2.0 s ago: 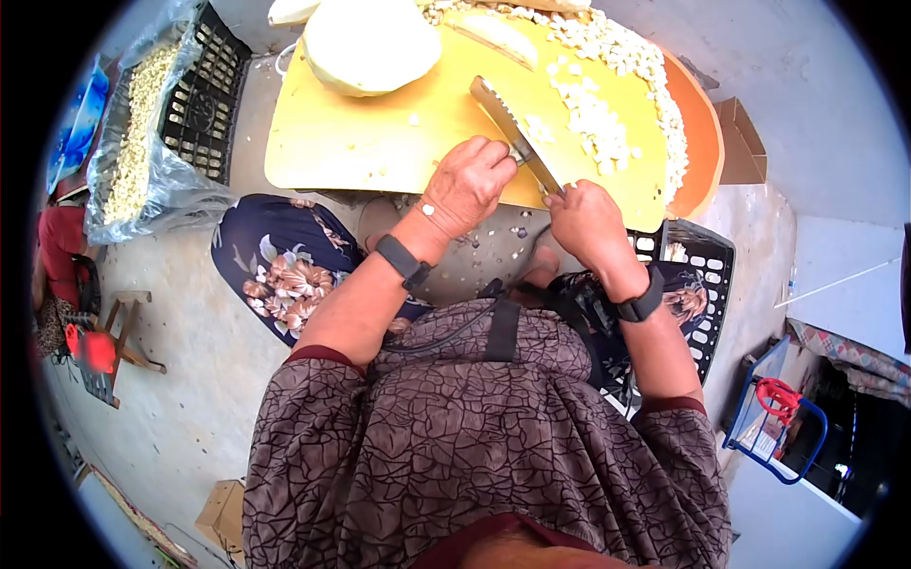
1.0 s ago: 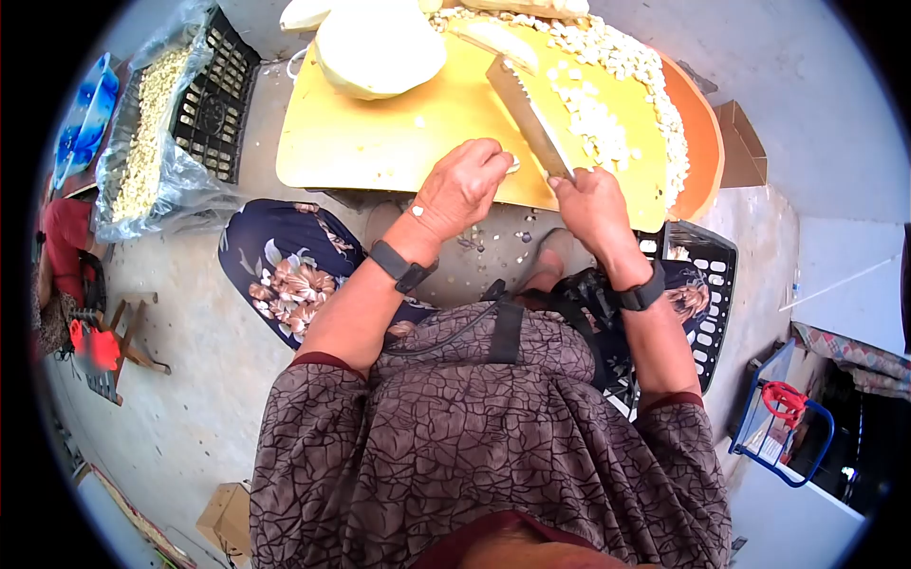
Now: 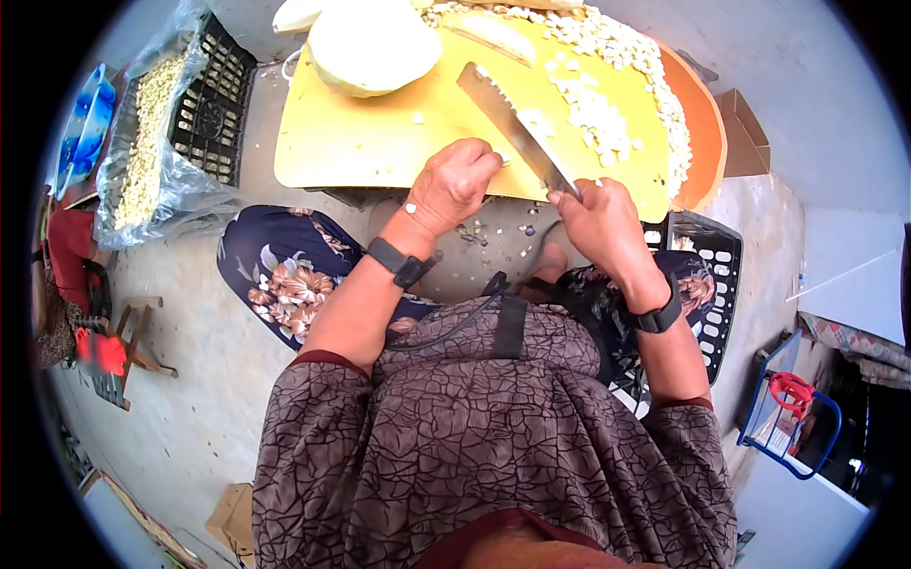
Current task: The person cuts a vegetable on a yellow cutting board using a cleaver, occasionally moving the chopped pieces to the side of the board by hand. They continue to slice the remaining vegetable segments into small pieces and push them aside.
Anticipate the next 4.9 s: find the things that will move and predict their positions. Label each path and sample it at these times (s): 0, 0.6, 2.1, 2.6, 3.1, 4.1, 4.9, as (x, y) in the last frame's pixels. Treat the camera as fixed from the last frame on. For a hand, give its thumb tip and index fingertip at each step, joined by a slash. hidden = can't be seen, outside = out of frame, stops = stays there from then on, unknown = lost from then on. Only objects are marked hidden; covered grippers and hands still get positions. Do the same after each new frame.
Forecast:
steel cleaver: (520, 132) (502, 129) (581, 122) (581, 119) (580, 121) (580, 119) (576, 132)
pale vegetable wedge: (497, 30) (497, 30) (506, 33) (523, 18) (502, 103) (522, 157) (522, 155)
left hand: (482, 168)/(495, 162) (485, 168)/(500, 159) (496, 46)/(515, 40) (525, 31)/(526, 9) (504, 91)/(492, 69) (506, 173)/(528, 140) (511, 175)/(531, 143)
right hand: (553, 197)/(569, 212) (538, 185)/(552, 194) (594, 179)/(604, 191) (595, 176)/(603, 186) (596, 177)/(605, 191) (599, 175)/(606, 192) (595, 190)/(598, 210)

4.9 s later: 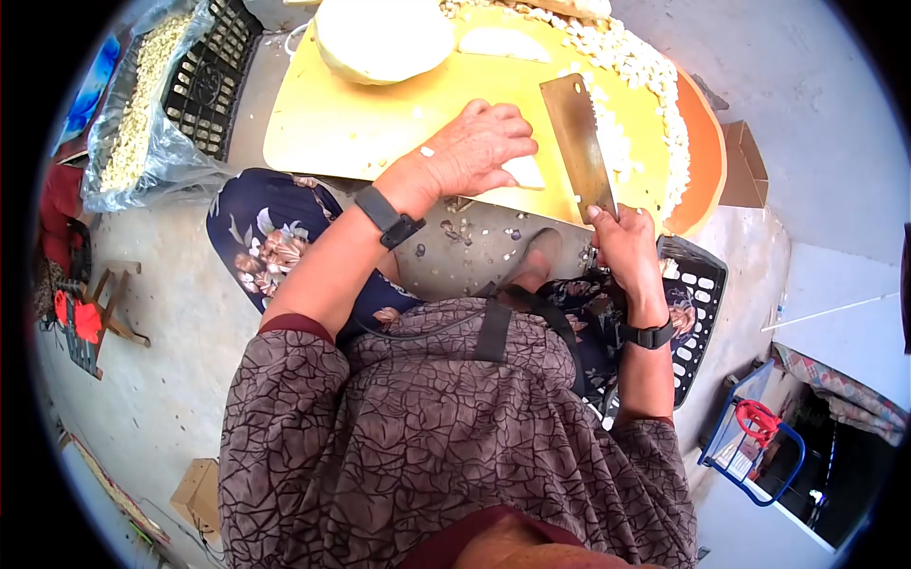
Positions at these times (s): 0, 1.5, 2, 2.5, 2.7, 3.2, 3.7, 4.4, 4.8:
steel cleaver: (579, 147) (542, 171) (541, 172) (529, 154) (535, 152) (544, 146) (537, 159) (521, 153) (517, 151)
left hand: (507, 181)/(532, 151) (507, 190)/(521, 178) (510, 187)/(523, 178) (510, 187)/(521, 178) (508, 185)/(519, 178) (506, 183)/(512, 180) stops
right hand: (591, 208)/(590, 227) (573, 238)/(582, 241) (573, 243)/(578, 235) (552, 219)/(562, 231) (554, 219)/(562, 230) (563, 213)/(575, 225) (560, 230)/(573, 244) (547, 225)/(556, 236) (549, 223)/(553, 231)

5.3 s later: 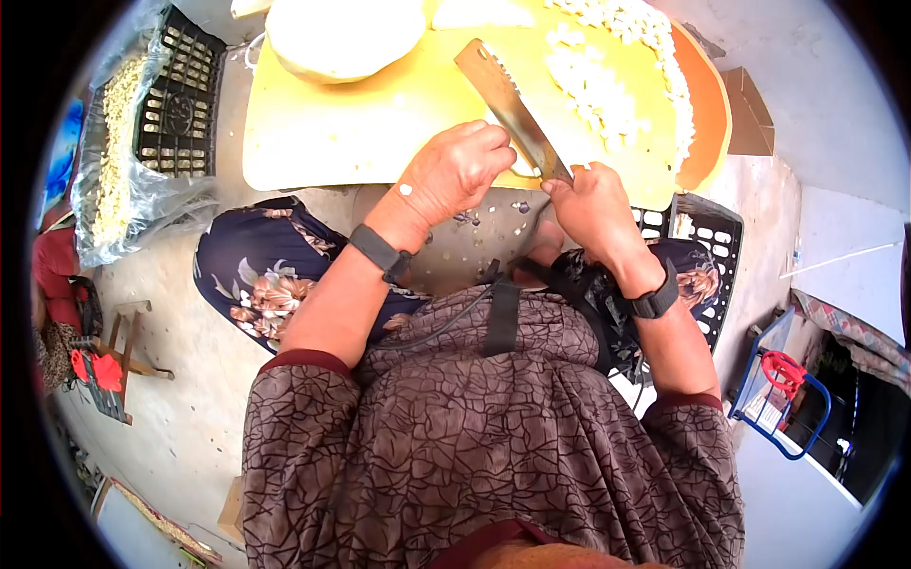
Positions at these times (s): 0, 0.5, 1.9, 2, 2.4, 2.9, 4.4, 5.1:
steel cleaver: (514, 110) (505, 123) (499, 121) (496, 122) (470, 103) (542, 78) (552, 131) (573, 127)
left hand: (495, 165)/(500, 163) (496, 166)/(501, 163) (491, 166)/(504, 160) (490, 166)/(504, 160) (491, 167)/(503, 160) (500, 163)/(504, 159) (519, 161)/(519, 119) (495, 143)/(508, 118)
right hand: (545, 182)/(560, 191) (546, 192)/(562, 202) (550, 197)/(551, 203) (549, 201)/(551, 208) (524, 183)/(530, 186) (549, 156)/(551, 177) (577, 199)/(587, 203) (589, 189)/(597, 201)

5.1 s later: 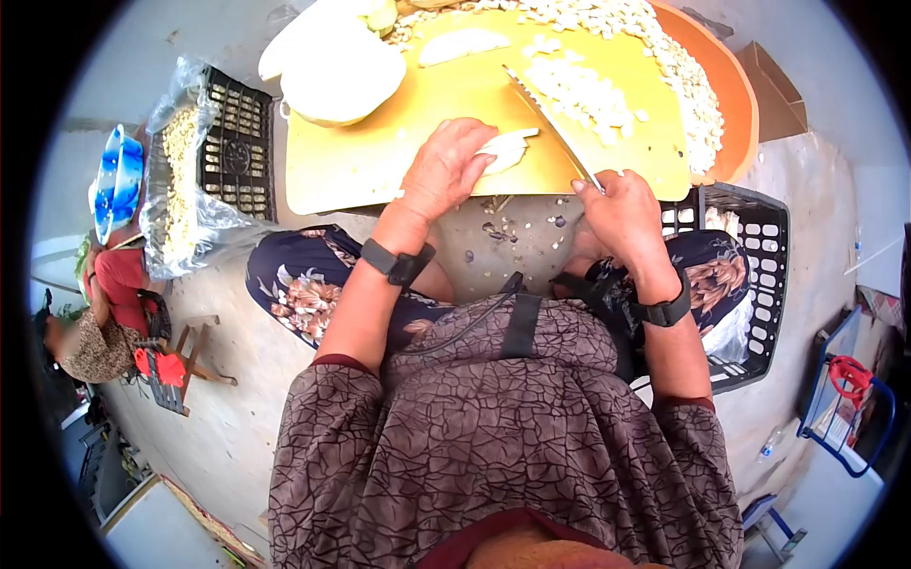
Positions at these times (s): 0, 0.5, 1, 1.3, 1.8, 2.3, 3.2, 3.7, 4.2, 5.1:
pale vegetable wedge: (498, 151) (487, 165) (485, 162) (516, 149) (527, 146) (532, 146) stops
bunch of white vegetable strips: hidden (491, 120) (452, 116) stops
left hand: (486, 156)/(494, 132) (473, 136)/(485, 121) (470, 178)/(479, 150) (500, 168)/(507, 147) (511, 161)/(516, 144) (515, 160)/(519, 145) (517, 153)/(515, 153) stops
right hand: (578, 184)/(594, 196) (587, 184)/(595, 196) (585, 183)/(596, 193) (586, 180)/(599, 191) (588, 184)/(599, 198) (587, 203)/(601, 213) (592, 199)/(605, 215) (587, 176)/(595, 204) (578, 191)/(594, 209) (578, 183)/(592, 205)

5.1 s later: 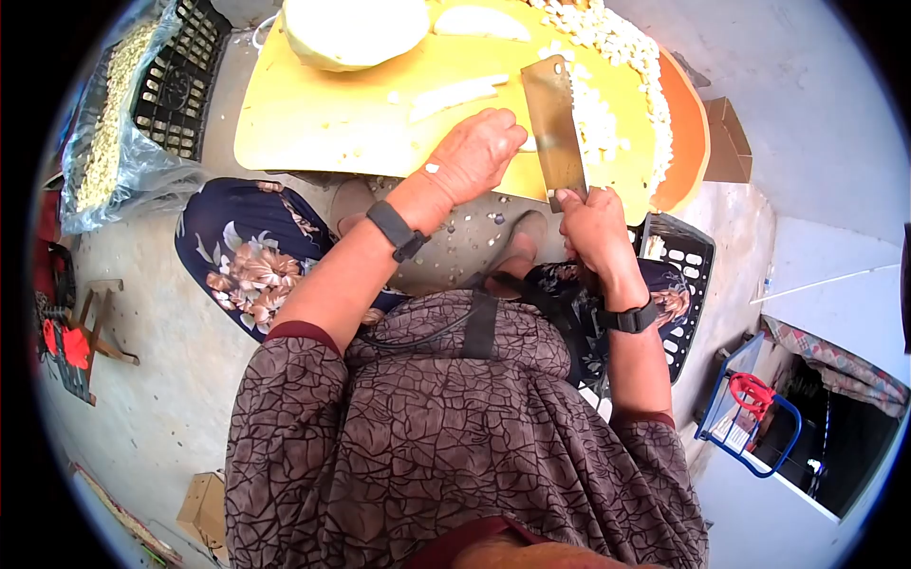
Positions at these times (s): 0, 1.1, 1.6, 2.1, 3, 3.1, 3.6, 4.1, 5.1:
steel cleaver: (554, 128) (564, 144) (551, 152) (545, 158) (541, 132) (543, 129) (548, 131) (540, 141) (532, 133)
bunch of white vegetable strips: (457, 97) (457, 97) (457, 97) (480, 86) (488, 117) (490, 117) (498, 123) stops
left hand: (508, 148)/(510, 144) (504, 143)/(505, 143) (506, 144)/(510, 141) (466, 108)/(476, 85) (473, 133)/(485, 107) (474, 132)/(485, 107) (483, 138)/(492, 117) (484, 142)/(493, 124) (478, 137)/(480, 126)
right hand: (561, 194)/(566, 217) (571, 217)/(574, 232) (559, 222)/(565, 237) (568, 230)/(570, 242) (565, 194)/(574, 209) (565, 197)/(573, 213) (566, 202)/(573, 219) (561, 213)/(572, 234) (552, 203)/(565, 220)

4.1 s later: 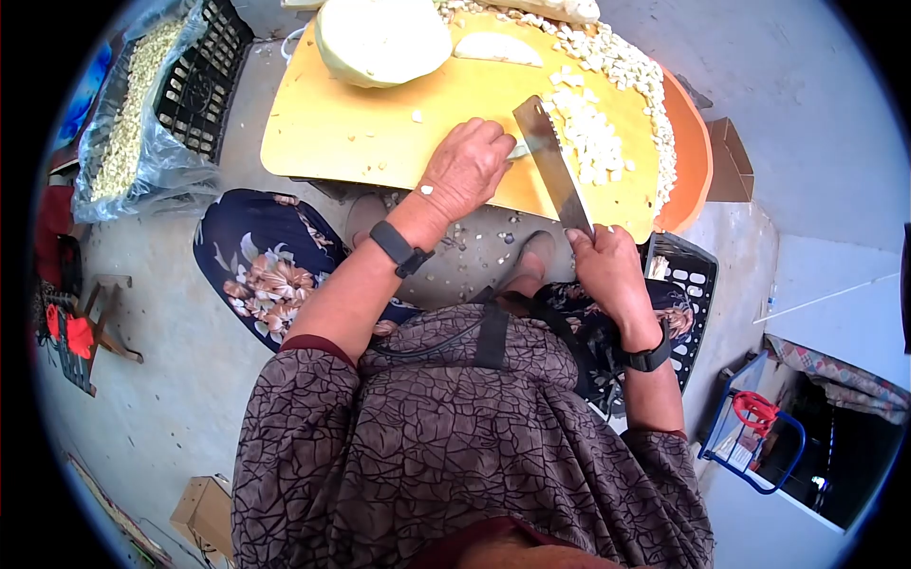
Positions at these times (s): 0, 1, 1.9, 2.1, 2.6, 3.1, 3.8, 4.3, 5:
steel cleaver: (552, 164) (544, 156) (535, 152) (535, 152) (547, 133) (525, 141) (527, 143) (528, 140) (524, 131)
left hand: (500, 163)/(508, 146) (494, 158)/(496, 148) (491, 159)/(495, 149) (488, 160)/(495, 150) (480, 161)/(485, 145) (490, 164)/(497, 149) (488, 166)/(491, 152) (482, 168)/(487, 152) (480, 169)/(487, 151)
right hand: (571, 232)/(581, 252) (563, 222)/(574, 239) (557, 223)/(567, 239) (556, 221)/(564, 238) (565, 201)/(573, 218) (544, 207)/(557, 222) (547, 209)/(558, 225) (549, 211)/(560, 229) (544, 203)/(552, 220)

